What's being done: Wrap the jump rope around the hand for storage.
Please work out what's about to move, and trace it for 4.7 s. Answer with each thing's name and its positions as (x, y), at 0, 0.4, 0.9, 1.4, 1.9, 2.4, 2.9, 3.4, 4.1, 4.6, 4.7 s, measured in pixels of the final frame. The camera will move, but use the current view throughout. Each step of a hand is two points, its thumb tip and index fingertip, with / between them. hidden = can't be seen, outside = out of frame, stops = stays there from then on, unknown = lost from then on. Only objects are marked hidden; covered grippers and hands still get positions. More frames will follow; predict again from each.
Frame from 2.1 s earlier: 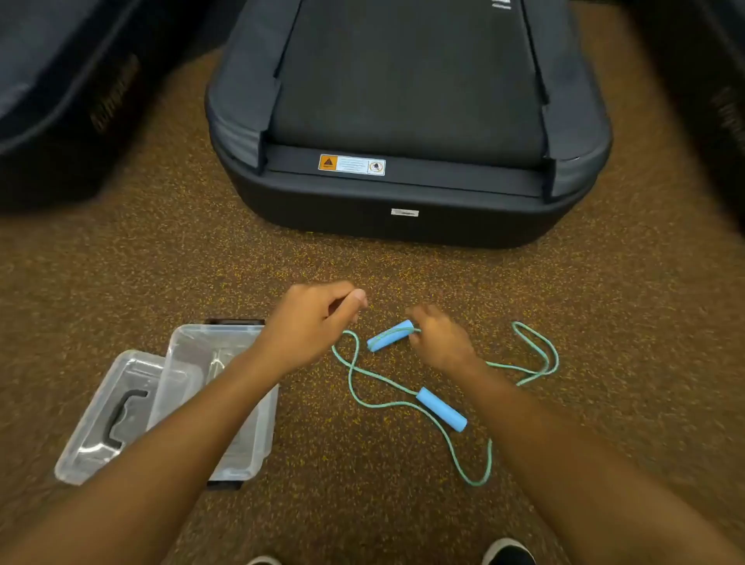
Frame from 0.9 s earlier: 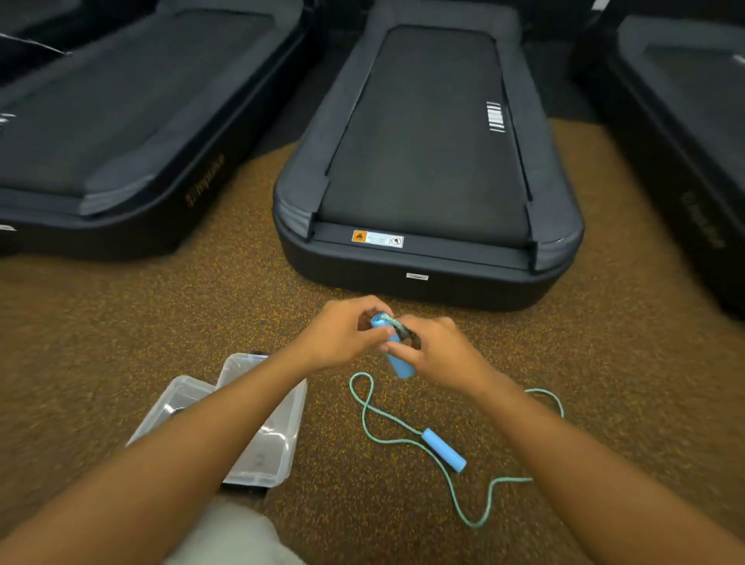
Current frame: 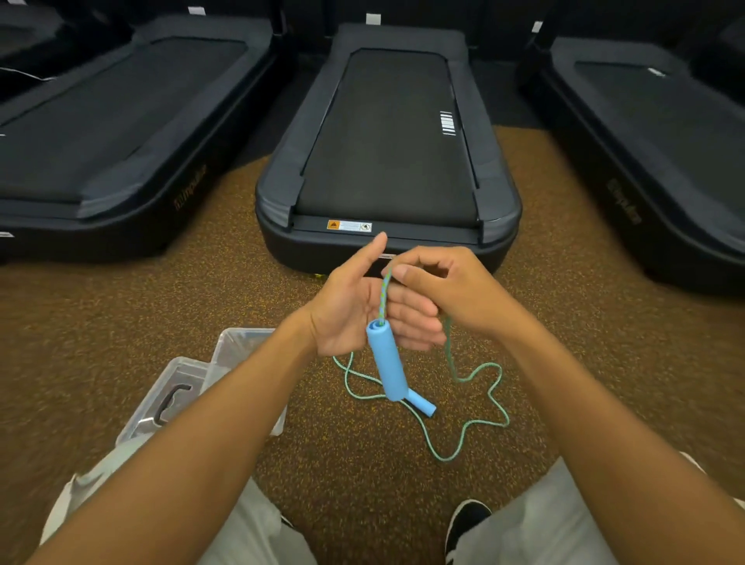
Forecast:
green jump rope with blue handles: (393, 361) (383, 348) (396, 342) (377, 330) (365, 320) (368, 321) (371, 315) (377, 312) (357, 284) (350, 290) (354, 292)
left hand: (399, 244)/(438, 325) (416, 272)/(456, 283) (423, 285)/(456, 306) (385, 229)/(441, 273) (367, 219)/(415, 239) (376, 232)/(411, 243) (357, 205)/(425, 261) (363, 210)/(434, 279) (310, 166)/(402, 219) (304, 182)/(390, 229) (318, 184)/(397, 238)
right hand: (399, 269)/(387, 276) (422, 292)/(400, 282) (416, 258)/(406, 248) (416, 282)/(403, 279) (384, 331)/(388, 356) (379, 334)/(412, 349) (392, 277)/(386, 280) (399, 244)/(392, 244) (371, 307)/(367, 329) (367, 318)/(395, 331) (375, 300)/(392, 311)

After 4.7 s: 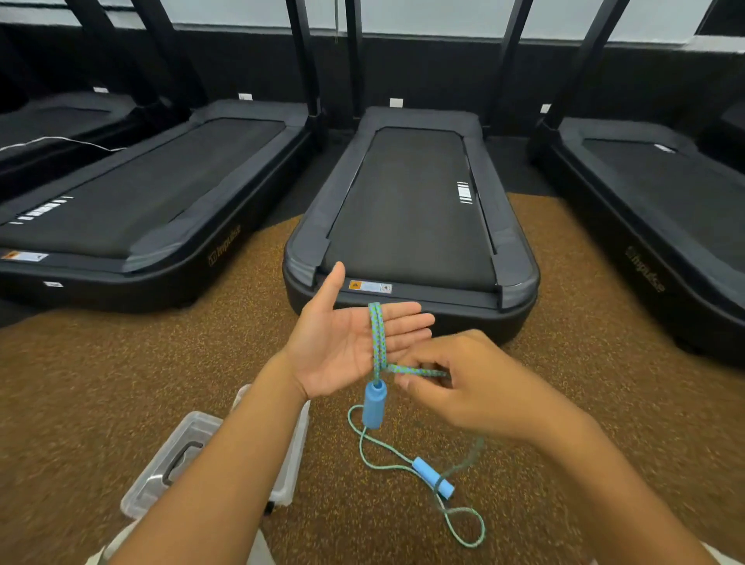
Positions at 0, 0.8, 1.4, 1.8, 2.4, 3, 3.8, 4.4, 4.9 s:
green jump rope with blue handles: (380, 367) (405, 398) (404, 388) (386, 369) (398, 382) (417, 396) (393, 354) (388, 360) (415, 387)
left hand: (351, 265)/(421, 313) (394, 295)/(462, 366) (383, 289)/(459, 345) (356, 279)/(423, 318) (375, 288)/(445, 346) (404, 305)/(470, 375) (364, 276)/(429, 308) (362, 278)/(421, 314) (404, 301)/(462, 362)
right hand: (401, 379)/(417, 389) (421, 341)/(420, 342) (438, 368)/(421, 371) (400, 408)/(407, 428) (421, 356)/(420, 358) (431, 335)/(424, 338) (401, 411)/(402, 416) (411, 378)/(413, 379) (428, 336)/(429, 336)

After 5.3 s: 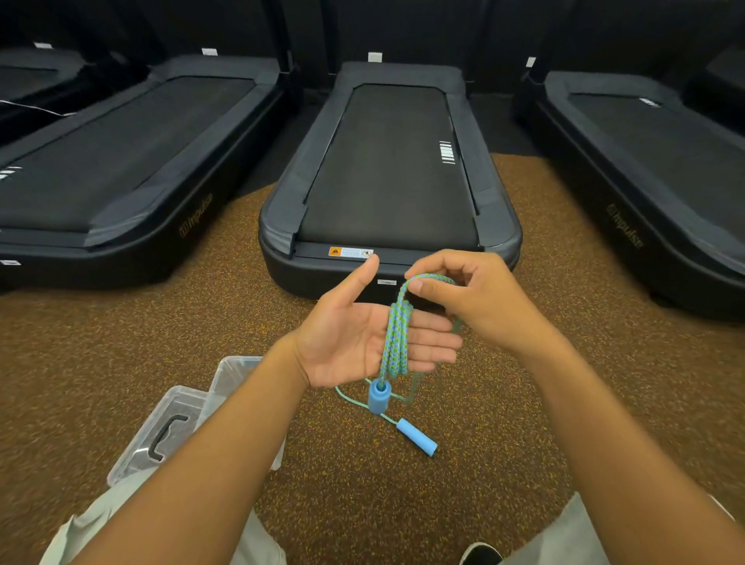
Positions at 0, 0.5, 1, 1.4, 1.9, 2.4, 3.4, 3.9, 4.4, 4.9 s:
green jump rope with blue handles: (396, 350) (392, 346) (384, 339) (357, 308) (353, 309) (360, 318) (392, 340) (366, 312) (354, 304) (380, 338)
left hand: (383, 260)/(448, 332) (379, 254)/(449, 324) (361, 247)/(436, 308) (310, 225)/(390, 259) (306, 229)/(381, 262) (325, 231)/(404, 284) (360, 243)/(448, 314) (314, 222)/(404, 269) (301, 226)/(382, 264) (357, 248)/(426, 323)
right hand: (414, 285)/(410, 280) (419, 326)/(400, 319) (408, 352)/(402, 370) (385, 362)/(379, 379) (385, 351)/(397, 361) (381, 296)/(378, 301) (415, 306)/(400, 307) (376, 342)/(379, 364) (370, 349)/(406, 365) (407, 273)/(407, 288)

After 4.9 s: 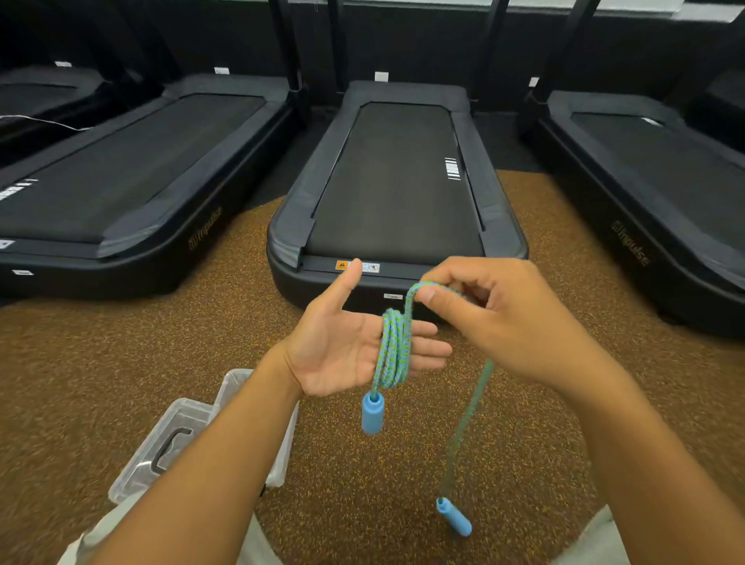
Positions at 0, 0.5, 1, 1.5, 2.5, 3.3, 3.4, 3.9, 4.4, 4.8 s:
green jump rope with blue handles: (392, 355) (407, 376) (391, 337) (385, 322) (375, 324) (413, 373) (414, 378) (411, 361) (390, 332) (354, 299)
left hand: (370, 265)/(437, 340) (396, 279)/(464, 369) (352, 245)/(439, 306) (334, 241)/(422, 283) (331, 243)/(411, 289) (401, 279)/(468, 365) (405, 282)/(470, 373) (388, 268)/(466, 353) (339, 243)/(436, 300) (285, 229)/(376, 255)
right hand: (421, 292)/(420, 306) (432, 289)/(426, 301) (410, 338)/(414, 366) (397, 373)/(389, 383) (391, 350)/(403, 357) (418, 330)/(422, 326) (423, 330)/(424, 323) (436, 320)/(429, 314) (417, 340)/(410, 343) (394, 360)/(389, 376)

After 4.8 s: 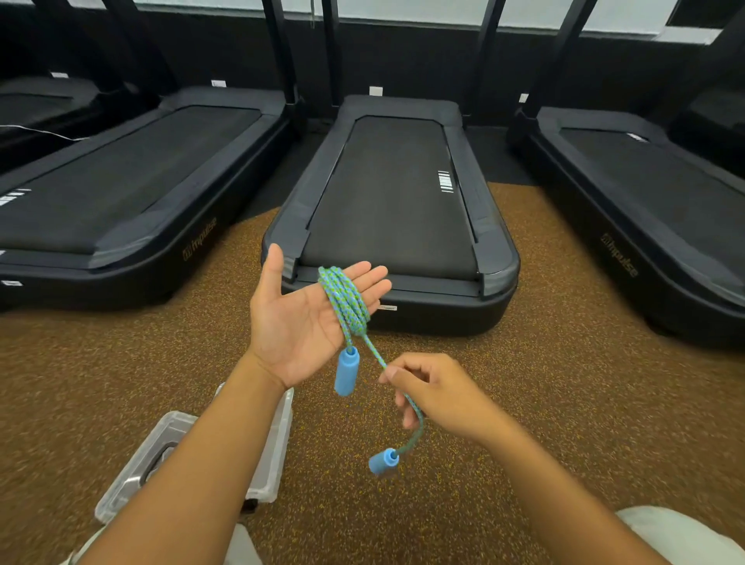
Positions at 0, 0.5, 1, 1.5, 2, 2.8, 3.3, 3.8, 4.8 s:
green jump rope with blue handles: (348, 312) (356, 328) (392, 362) (408, 380) (410, 374) (385, 350) (383, 350) (389, 347) (399, 338)
left hand: (280, 244)/(370, 269) (304, 255)/(381, 290) (364, 281)/(434, 345) (407, 303)/(459, 376) (409, 310)/(458, 362) (369, 281)/(427, 314) (386, 299)/(417, 316) (412, 306)/(404, 327) (396, 308)/(412, 301)
right hand: (388, 373)/(383, 389) (391, 373)/(396, 378) (415, 338)/(413, 335) (429, 325)/(422, 320) (432, 325)/(426, 318) (403, 343)/(377, 344) (404, 333)/(381, 339) (400, 336)/(382, 334) (408, 329)/(400, 324)

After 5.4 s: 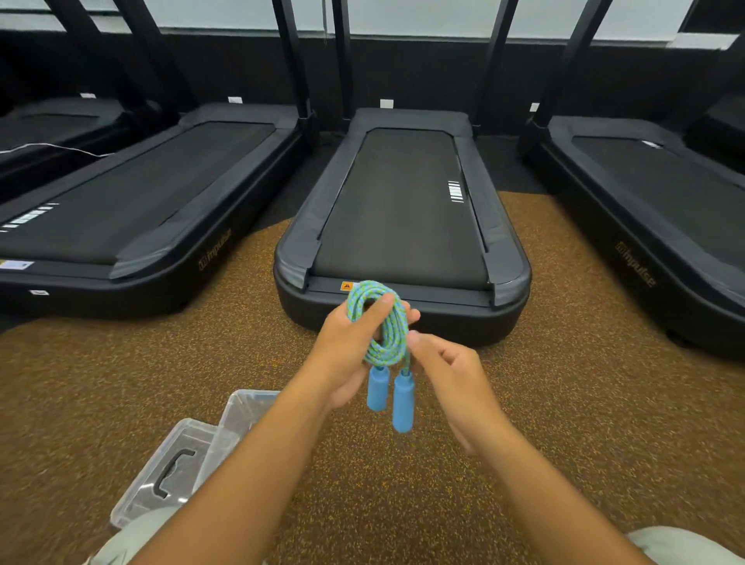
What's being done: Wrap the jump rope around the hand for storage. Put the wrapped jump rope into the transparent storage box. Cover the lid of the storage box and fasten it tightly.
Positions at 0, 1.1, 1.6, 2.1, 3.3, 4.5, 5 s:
green jump rope with blue handles: (381, 335) (237, 387) (247, 406) (262, 438) (270, 455) stops
left hand: (390, 300)/(403, 308) (239, 340)/(253, 344) (249, 371)/(259, 374) (271, 409)/(277, 415) (256, 412)/(260, 416) (133, 517)/(120, 520) (132, 516)/(132, 517)
right hand: (408, 335)/(388, 341) (221, 448)/(223, 440) (234, 454)/(234, 448) (239, 470)/(243, 460) (247, 460)/(246, 460) (176, 431)/(174, 420) (188, 439)/(199, 433)

